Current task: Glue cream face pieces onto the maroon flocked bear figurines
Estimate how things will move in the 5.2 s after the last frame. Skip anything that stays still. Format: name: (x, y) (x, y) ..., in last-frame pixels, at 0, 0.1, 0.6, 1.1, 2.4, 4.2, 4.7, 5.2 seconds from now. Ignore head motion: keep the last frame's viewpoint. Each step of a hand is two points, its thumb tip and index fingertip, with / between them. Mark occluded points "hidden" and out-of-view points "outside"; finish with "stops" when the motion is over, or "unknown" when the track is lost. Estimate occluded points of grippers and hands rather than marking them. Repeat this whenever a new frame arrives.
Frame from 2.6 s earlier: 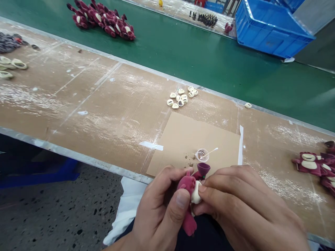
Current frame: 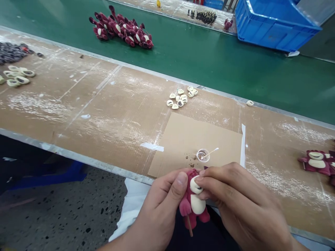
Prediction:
maroon flocked bear figurine: (194, 199) (194, 200) (195, 203) (194, 204) (185, 195) hidden (320, 159) hidden
cream face piece: (196, 185) (197, 186) (199, 190) (198, 191) (187, 199) hidden hidden hidden
left hand: (188, 169)/(204, 192) (190, 170)/(206, 192) (190, 172)/(205, 204) (191, 173)/(206, 203) (180, 190)/(189, 173) unknown
right hand: (214, 189)/(196, 187) (216, 191)/(200, 190) (217, 193)/(202, 191) (216, 192)/(202, 191) (205, 215)/(195, 200) unknown

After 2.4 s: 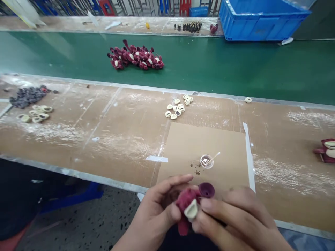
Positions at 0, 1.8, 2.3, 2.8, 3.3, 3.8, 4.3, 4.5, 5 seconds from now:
maroon flocked bear figurine: (189, 206) hidden outside hidden hidden hidden hidden hidden hidden
bunch of maroon bear figurines: (136, 57) (136, 57) (136, 57) (136, 57) (145, 53) (141, 74) (122, 120) (120, 114) (127, 121)
maroon flocked bear figurine: hidden hidden hidden hidden hidden (140, 35) (140, 35) (140, 35) (159, 53)
maroon flocked bear figurine: hidden hidden hidden hidden hidden hidden (122, 61) (122, 61) (143, 75)

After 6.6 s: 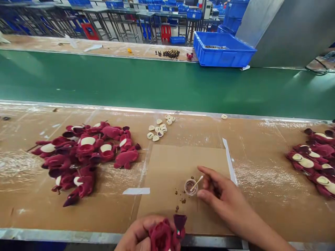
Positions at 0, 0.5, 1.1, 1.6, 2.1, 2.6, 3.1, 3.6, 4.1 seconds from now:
maroon flocked bear figurine: hidden (188, 236) (190, 233) (193, 234) (193, 240) (189, 241) (178, 237) (167, 225) (170, 216)
cotton swab: (197, 183) (203, 184) (206, 188) (203, 216) (203, 223) (205, 222) (216, 201) (206, 188) (208, 187)
right hand: (200, 186)/(197, 170) (205, 184)/(202, 183) (208, 187)/(205, 187) (208, 212)/(201, 218) (211, 215)/(202, 227) (216, 214)/(206, 230) (220, 206)/(216, 207) (203, 189)/(202, 190) (209, 188)/(206, 188)

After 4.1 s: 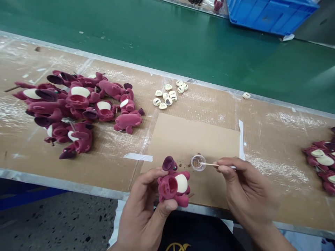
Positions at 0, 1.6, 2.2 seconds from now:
maroon flocked bear figurine: (175, 187) (179, 196) (172, 201)
cotton swab: (215, 165) hidden (208, 164)
left hand: (178, 192)/(165, 175) (178, 204)/(170, 180) (160, 180)/(177, 175)

